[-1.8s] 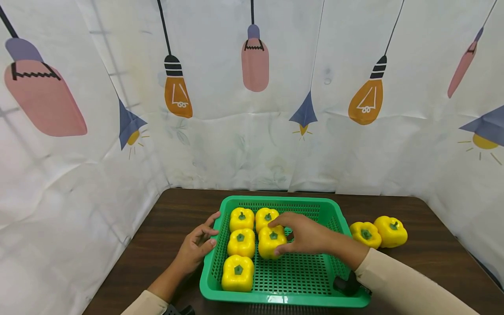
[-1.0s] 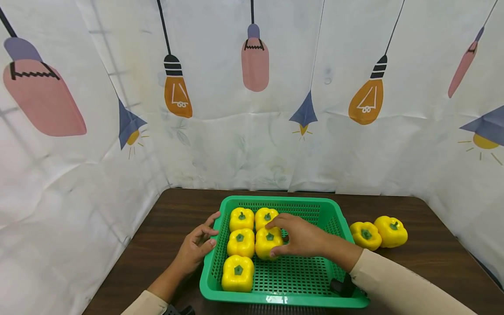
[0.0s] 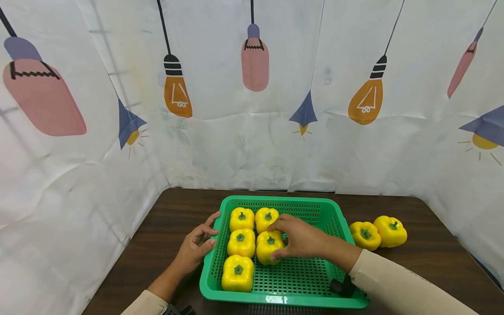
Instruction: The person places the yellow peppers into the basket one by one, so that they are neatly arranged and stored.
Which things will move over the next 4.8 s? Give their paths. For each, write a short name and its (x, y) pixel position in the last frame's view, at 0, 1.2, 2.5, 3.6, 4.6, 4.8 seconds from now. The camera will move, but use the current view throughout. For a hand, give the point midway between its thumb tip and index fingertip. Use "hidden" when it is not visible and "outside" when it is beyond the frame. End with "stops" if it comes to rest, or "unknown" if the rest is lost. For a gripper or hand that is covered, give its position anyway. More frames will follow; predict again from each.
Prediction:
right hand: (261, 248) (285, 229) (351, 218) (388, 224) (388, 231) (388, 230)

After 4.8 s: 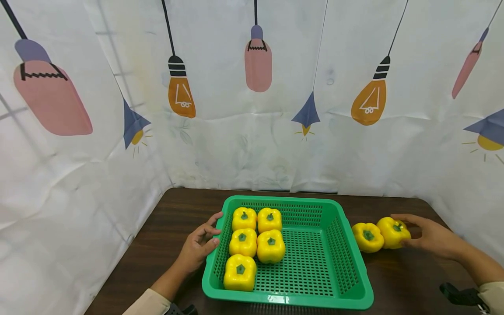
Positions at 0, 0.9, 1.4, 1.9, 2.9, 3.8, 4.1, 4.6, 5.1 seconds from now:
yellow bell pepper: (394, 233) (403, 224) (402, 217) (391, 214) (365, 213) (342, 223) (335, 230) (326, 240) (315, 249)
right hand: (391, 232) (403, 222) (402, 217) (394, 213) (366, 215) (344, 226) (335, 232) (325, 242) (313, 252)

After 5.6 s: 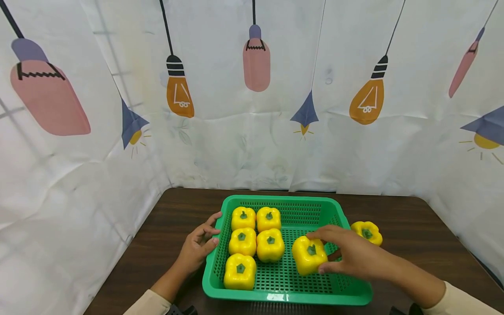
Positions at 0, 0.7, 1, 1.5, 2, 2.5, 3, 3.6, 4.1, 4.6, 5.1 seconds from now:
yellow bell pepper: (310, 255) (299, 263) (293, 265) (286, 268) (278, 270) (275, 271) (273, 272) stops
right hand: (306, 258) (293, 266) (288, 268) (280, 271) (273, 273) (269, 275) (267, 275) (267, 277) (281, 270) (305, 252) (331, 236)

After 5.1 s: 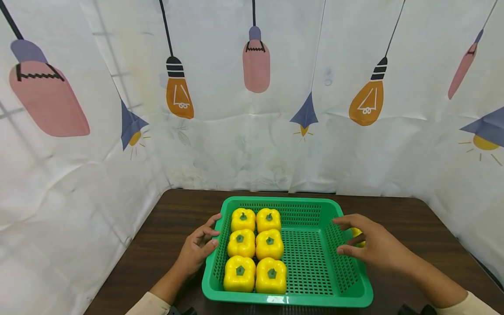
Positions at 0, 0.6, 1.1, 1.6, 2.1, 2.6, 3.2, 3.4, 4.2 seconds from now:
yellow bell pepper: (360, 235) (360, 235) (360, 235) (360, 235) (366, 237) (367, 235) (367, 227) (368, 223) (361, 213)
right hand: (331, 238) (350, 227) (362, 227) (363, 236) (362, 239) (362, 236) (364, 227) (364, 224) (358, 216)

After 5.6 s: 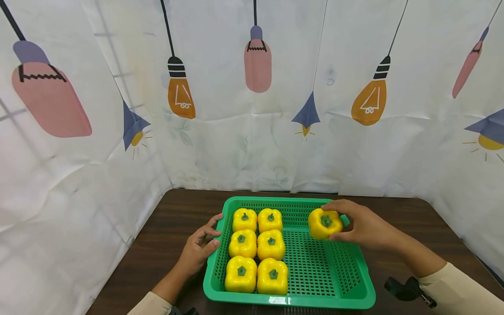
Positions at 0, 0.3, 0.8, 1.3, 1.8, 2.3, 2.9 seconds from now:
yellow bell pepper: (325, 224) (320, 228) (314, 237) (312, 245) (306, 253) (304, 255) hidden
right hand: (321, 226) (315, 231) (309, 238) (305, 247) (300, 257) (297, 259) unknown

